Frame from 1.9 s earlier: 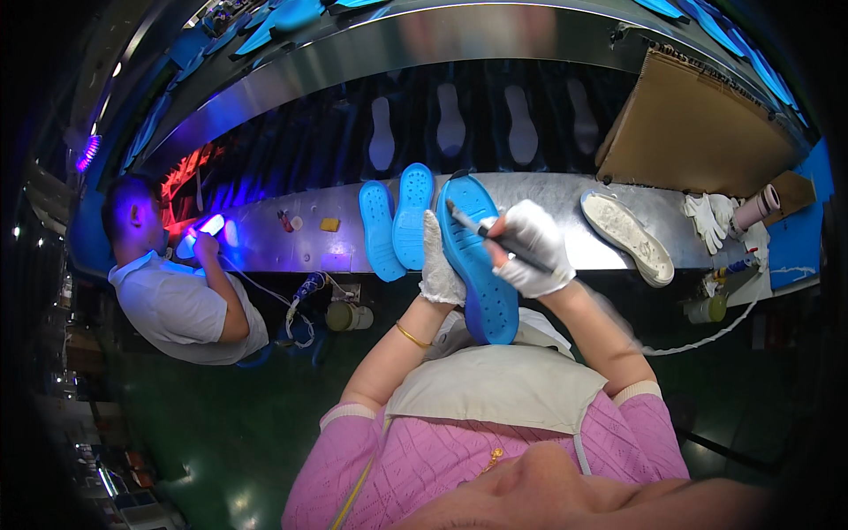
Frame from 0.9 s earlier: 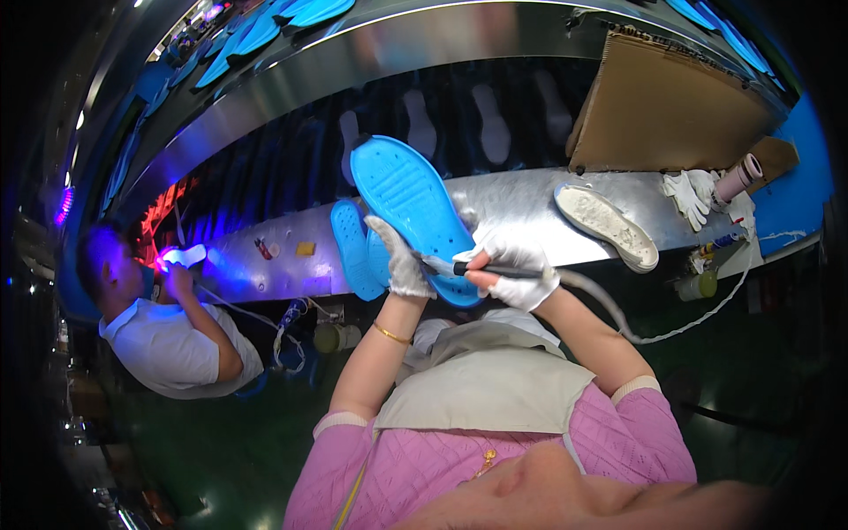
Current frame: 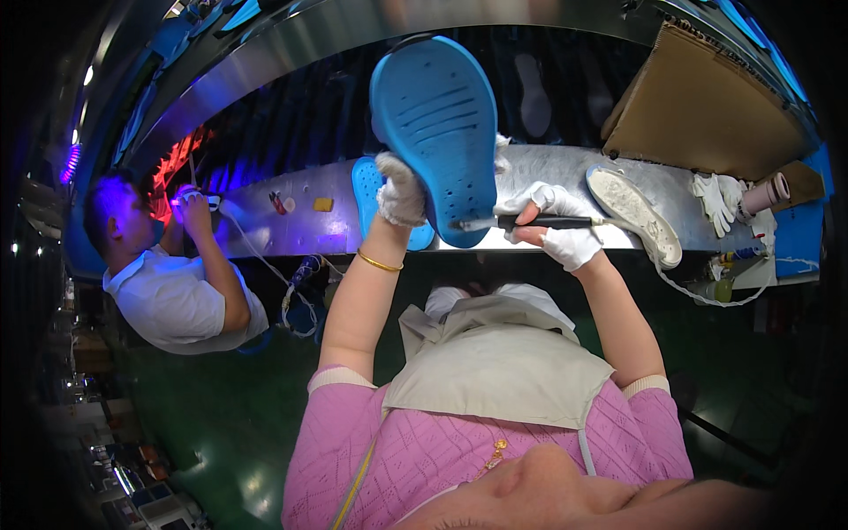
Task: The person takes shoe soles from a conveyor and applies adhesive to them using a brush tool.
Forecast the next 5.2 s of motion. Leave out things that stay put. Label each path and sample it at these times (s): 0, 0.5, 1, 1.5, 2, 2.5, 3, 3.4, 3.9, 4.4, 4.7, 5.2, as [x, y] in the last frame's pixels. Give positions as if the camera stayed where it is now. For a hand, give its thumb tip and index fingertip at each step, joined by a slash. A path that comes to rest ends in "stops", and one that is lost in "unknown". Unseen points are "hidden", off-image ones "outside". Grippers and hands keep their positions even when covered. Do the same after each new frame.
blue shoe sole: [444, 143] [479, 153] [478, 165] [420, 180] [500, 228] [483, 208] [462, 181] [484, 163] [456, 130] [466, 123] [496, 129] [523, 168]
black glue brush with hose: [523, 221] [516, 222] [534, 192] [551, 195] [546, 190] [533, 231] [517, 261] [553, 217] [511, 247] [526, 254] [527, 226] [554, 216]
left hand: [370, 168]/[471, 115] [477, 107]/[486, 132] [487, 116]/[477, 137] [383, 138]/[450, 143] [462, 185]/[511, 186] [435, 171]/[487, 160] [405, 155]/[465, 144] [420, 174]/[492, 151] [398, 162]/[469, 127] [397, 134]/[479, 116] [424, 118]/[493, 121] [500, 126]/[516, 155]
right hand: [512, 234]/[519, 221] [506, 236]/[511, 229] [516, 207]/[523, 199] [538, 201]/[548, 187] [531, 187]/[541, 179] [509, 233]/[516, 219] [504, 257]/[505, 244] [540, 223]/[549, 214] [500, 250]/[506, 239] [514, 273]/[517, 267] [527, 248]/[530, 241] [531, 235]/[536, 227]

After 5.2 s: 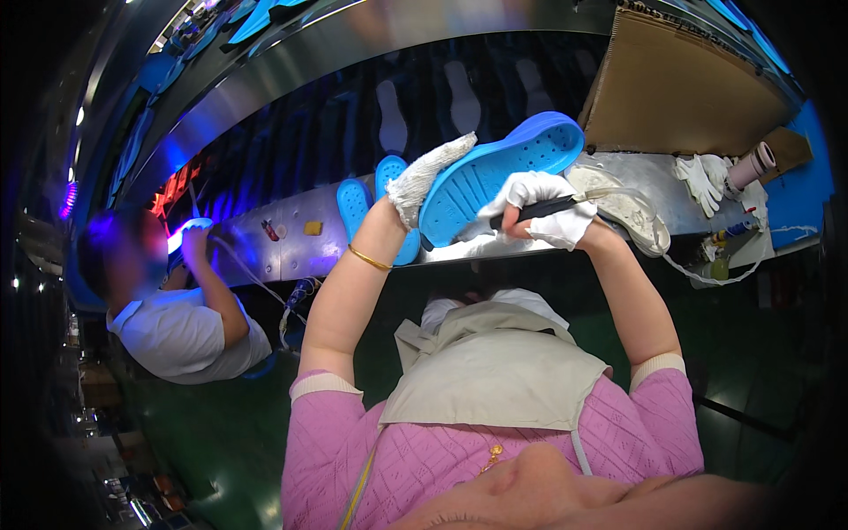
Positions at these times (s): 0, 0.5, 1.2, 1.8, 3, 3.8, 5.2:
blue shoe sole: [493, 172] [494, 185] [464, 168] [477, 199] [445, 163] outside hidden
black glue brush with hose: [525, 213] [543, 202] [521, 214] [552, 119] [564, 232] [623, 201] [507, 221]
left hand: [466, 135]/[485, 160] [476, 141]/[495, 173] [420, 167]/[473, 157] [421, 190]/[489, 182] [401, 159]/[459, 155] outside [405, 200]/[457, 183]
right hand: [505, 235]/[509, 226] [526, 227]/[526, 218] [500, 226]/[504, 210] [534, 115]/[535, 106] [561, 247]/[563, 237] [605, 205]/[618, 194] [486, 232]/[498, 212]

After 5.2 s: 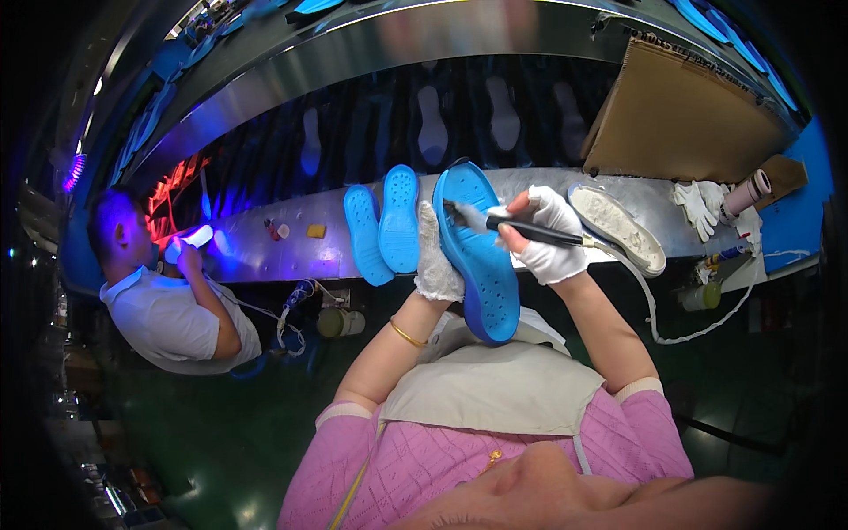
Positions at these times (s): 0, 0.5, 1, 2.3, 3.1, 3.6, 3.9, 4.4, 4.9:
blue shoe sole: [477, 254] [460, 269] [435, 211] [478, 189] [431, 206] [490, 259] [474, 251] [446, 224] [488, 199]
black glue brush with hose: [514, 228] [506, 281] [501, 277] [516, 235] [547, 215] [527, 242] [509, 260] [510, 275] [555, 238]
left hand: [417, 203]/[466, 192] [401, 217]/[474, 212] [380, 218]/[463, 189] [487, 146]/[479, 164] [397, 167]/[446, 177] [445, 219]/[490, 211] [420, 214]/[474, 201] [394, 195]/[448, 178] [415, 209]/[488, 187]
right hand: [493, 237]/[506, 218] [493, 284]/[501, 274] [489, 283]/[494, 270] [506, 251]/[509, 244] [536, 219]/[547, 210] [510, 236]/[523, 224] [499, 263]/[507, 250] [490, 292]/[491, 273] [539, 242]/[545, 234]

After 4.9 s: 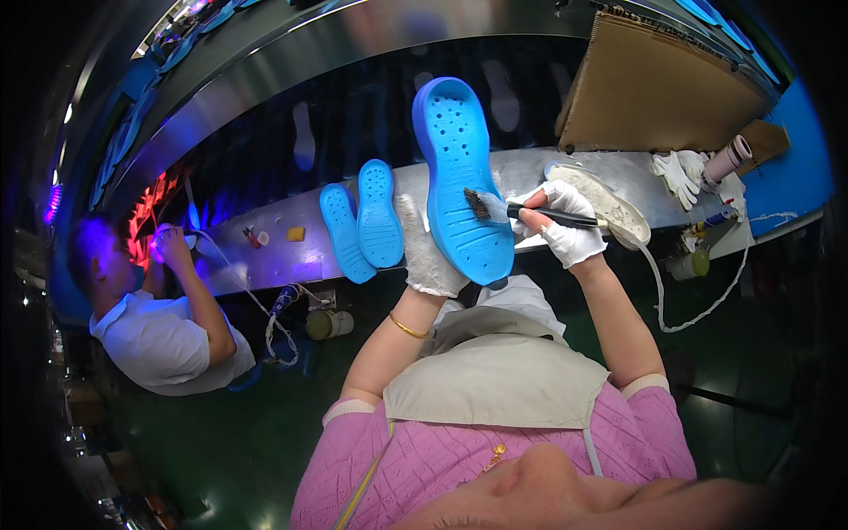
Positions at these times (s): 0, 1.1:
blue shoe sole: [462, 182] [470, 136]
black glue brush with hose: [533, 213] [517, 252]
left hand: [391, 197]/[463, 170] [403, 142]/[467, 136]
right hand: [517, 219]/[523, 210] [507, 265]/[507, 258]

